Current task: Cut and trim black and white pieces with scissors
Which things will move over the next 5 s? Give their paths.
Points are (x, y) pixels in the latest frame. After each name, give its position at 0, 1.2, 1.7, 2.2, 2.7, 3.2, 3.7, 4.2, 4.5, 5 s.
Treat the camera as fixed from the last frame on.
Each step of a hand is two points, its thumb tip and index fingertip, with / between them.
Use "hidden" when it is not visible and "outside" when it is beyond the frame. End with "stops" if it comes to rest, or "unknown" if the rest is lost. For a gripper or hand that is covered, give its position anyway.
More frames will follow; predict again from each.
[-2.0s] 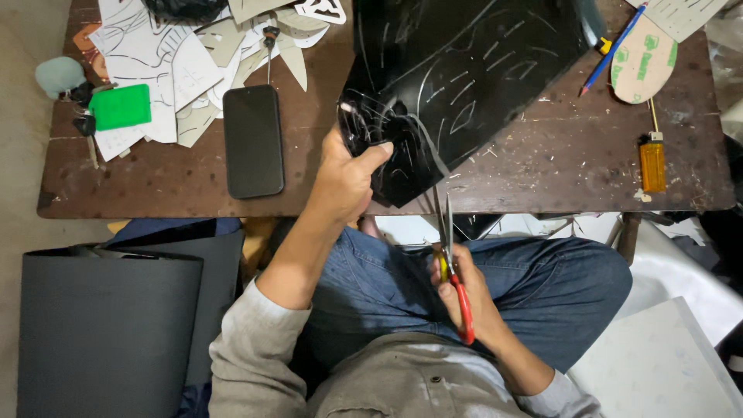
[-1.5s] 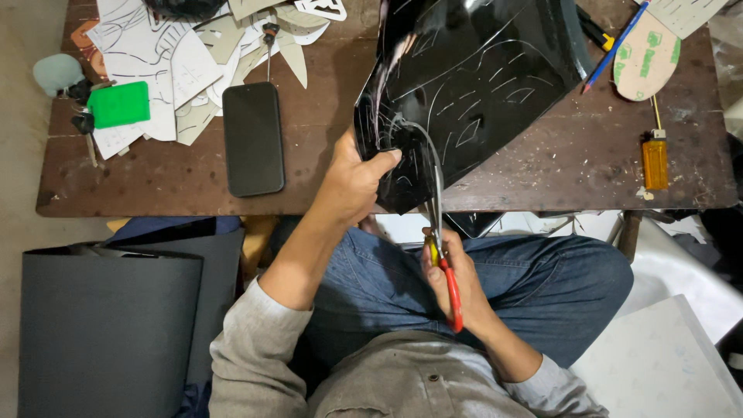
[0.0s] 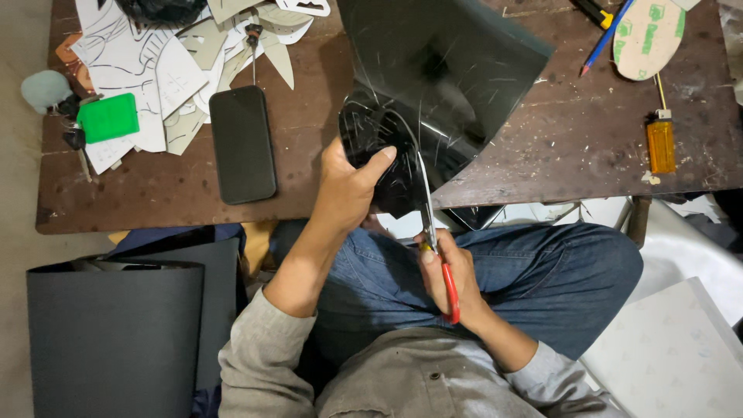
scissors with red and yellow handles: (432, 240) (445, 212) (436, 204) (437, 196) (431, 189) (420, 170) (482, 183) (473, 228) (457, 246) (452, 243)
large black sheet with traced lines: (441, 75) (464, 92) (470, 89) (476, 94) (478, 99) stops
small glossy black piece: hidden (368, 156) (369, 152) (375, 154) (370, 159) (370, 162) (403, 160) (407, 131) stops
left hand: (396, 150)/(384, 144) (383, 171)/(375, 103) (382, 165)/(373, 102) (370, 122)/(374, 119) (377, 124)/(380, 128) (376, 126)/(376, 124) (402, 147)/(386, 132) (431, 170)/(405, 135) (426, 167)/(401, 128) (422, 171)/(396, 136)
right hand: (428, 253)/(414, 243) (453, 226)/(420, 223) (438, 210)/(412, 222) (439, 207)/(417, 217) (429, 194)/(407, 209) (426, 173)/(401, 192) (440, 210)/(451, 180) (463, 255)/(444, 216) (450, 273)/(435, 228) (444, 269)/(433, 228)

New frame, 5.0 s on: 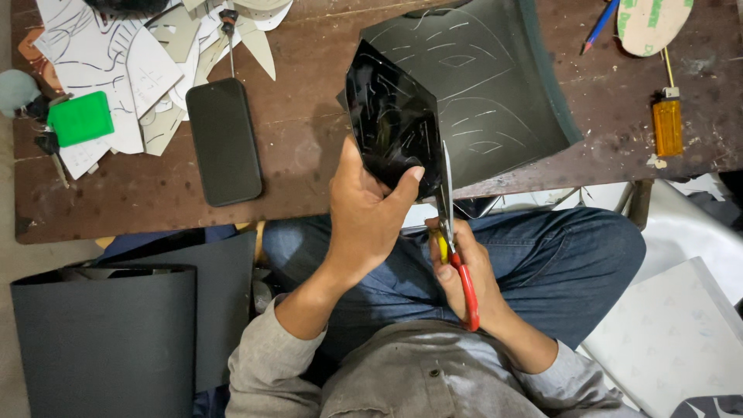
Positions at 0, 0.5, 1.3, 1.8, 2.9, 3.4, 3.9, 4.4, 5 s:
scissors with red and yellow handles: (448, 238) (447, 234) (445, 231) (454, 222) stops
small glossy black piece: (394, 118) (390, 124) (388, 125) (410, 143) (419, 151) (419, 147) (418, 151) (420, 142) (423, 133)
left hand: (413, 166)/(385, 129) (415, 172)/(386, 135) (418, 172)/(391, 136) (433, 191)/(408, 153) (436, 202)/(416, 158) (439, 199)/(416, 156) (434, 202)/(412, 159) (414, 196)/(396, 149) (404, 188)/(380, 136)
right hand: (440, 266)/(428, 223) (442, 253)/(426, 231) (441, 246)/(429, 229) (451, 235)/(428, 216) (453, 233)/(431, 209) (456, 233)/(431, 221) (459, 233)/(434, 226) (458, 239)/(435, 218) (453, 241)/(433, 221)

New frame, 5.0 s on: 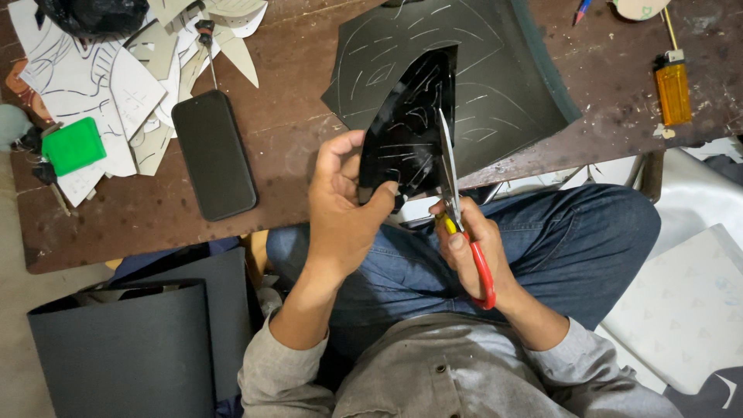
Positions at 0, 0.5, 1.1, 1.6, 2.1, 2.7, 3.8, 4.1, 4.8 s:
scissors with red and yellow handles: (453, 214) (452, 215) (448, 225) (444, 232) (441, 231) (439, 223) (440, 216) (441, 211) (445, 207)
small glossy black piece: (410, 128) (413, 129) (414, 130) (413, 145) (412, 145) (422, 154) (421, 156) (422, 160) (421, 166)
left hand: (396, 187)/(367, 136) (385, 178)/(357, 126) (359, 157)/(332, 118) (355, 152)/(343, 125) (357, 151)/(343, 119) (398, 169)/(375, 153) (409, 182)/(393, 167) (412, 178)/(396, 165) (414, 181)/(400, 160)
right hand: (452, 236)/(431, 216) (449, 238)/(430, 220) (445, 241)/(428, 222) (441, 245)/(426, 229) (439, 243)/(426, 229) (436, 243)/(422, 224) (440, 237)/(420, 228) (445, 231)/(417, 220) (449, 229)/(421, 219)

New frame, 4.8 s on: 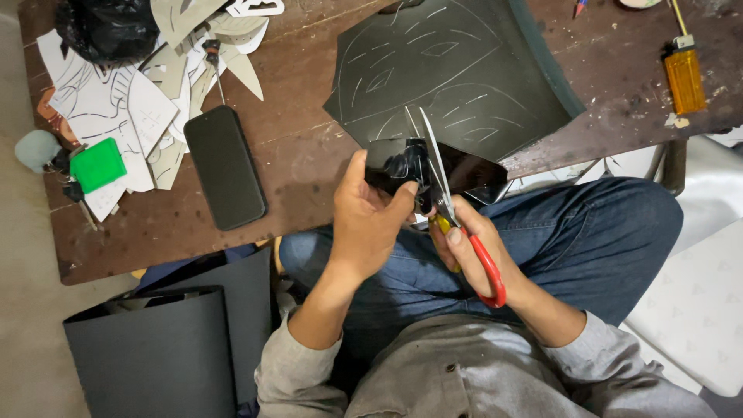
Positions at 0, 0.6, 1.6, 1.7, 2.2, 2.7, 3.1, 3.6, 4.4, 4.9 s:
small glossy black piece: (420, 170) (412, 170) (410, 155) (413, 153) (413, 152) (410, 154) (406, 155) (402, 153) (415, 164) (409, 169)
left hand: (415, 185)/(399, 164) (412, 187)/(401, 159) (402, 173)/(380, 147) (405, 171)/(380, 145) (401, 174)/(376, 136) (392, 165)/(369, 130) (389, 159)/(376, 128) (387, 159)/(378, 127) (403, 170)/(403, 135) (400, 167)/(404, 134)

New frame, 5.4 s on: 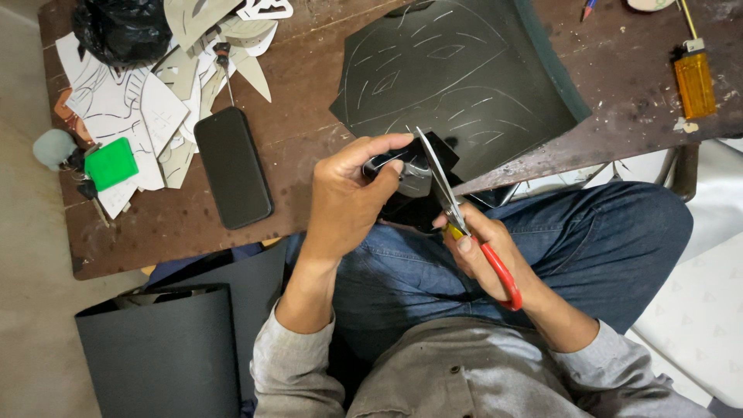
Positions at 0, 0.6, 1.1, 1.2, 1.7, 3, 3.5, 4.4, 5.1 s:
scissors with red and yellow handles: (456, 218) (458, 216) (467, 212) (467, 211) (468, 211) (467, 204) (462, 198) (446, 208) (446, 206)
small glossy black piece: (412, 172) (418, 171) (440, 179) (440, 179) (442, 178) (462, 171) (439, 170) (385, 174) (381, 170)
left hand: (403, 166)/(411, 139) (404, 163)/(411, 137) (429, 174)/(433, 143) (428, 175)/(432, 145) (431, 175)/(432, 147) (449, 174)/(437, 148) (422, 161)/(417, 138) (377, 159)/(370, 124) (375, 155)/(367, 121)
right hand: (458, 239)/(435, 230) (464, 237)/(435, 230) (489, 232)/(435, 210) (489, 232)/(437, 208) (485, 230)/(437, 213) (473, 220)/(437, 211) (473, 207)/(438, 209) (459, 235)/(423, 218) (463, 232)/(417, 210)

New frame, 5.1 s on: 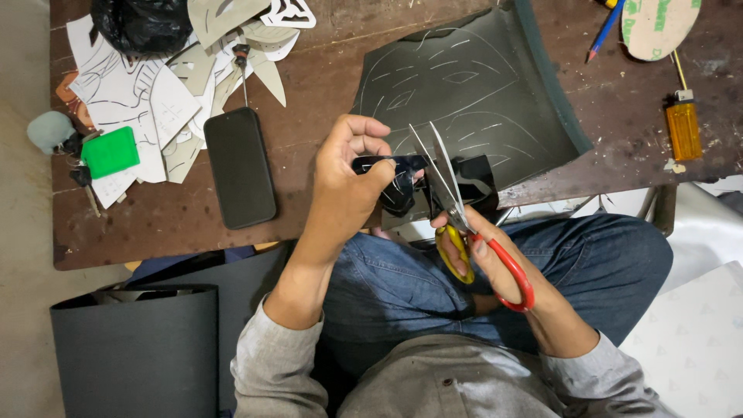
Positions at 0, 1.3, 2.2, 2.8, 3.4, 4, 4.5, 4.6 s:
scissors with red and yellow handles: (459, 221) (485, 189) (524, 38) (516, 45) stops
small glossy black piece: (397, 181) (383, 152) (375, 151) (363, 150) (370, 145) (374, 148) (398, 145) (399, 141)
white piece with cut-out pattern: (289, 13) (289, 13) (289, 13) (289, 13) (289, 13) (369, 45) (458, 81) (447, 108)
left hand: (393, 166)/(388, 133) (372, 141)/(366, 121) (359, 159)/(364, 129) (349, 157)/(355, 127) (342, 155)/(354, 126) (346, 156)/(355, 127) (390, 159)/(392, 126) (402, 161)/(399, 123)
right hand: (474, 247)/(426, 224) (483, 203)/(458, 187) (536, 70)/(534, 25) (367, 38)/(356, 0) (316, 22)/(317, 12) (313, 16)/(317, 23) (474, 122)/(462, 92) (452, 152)/(450, 120)

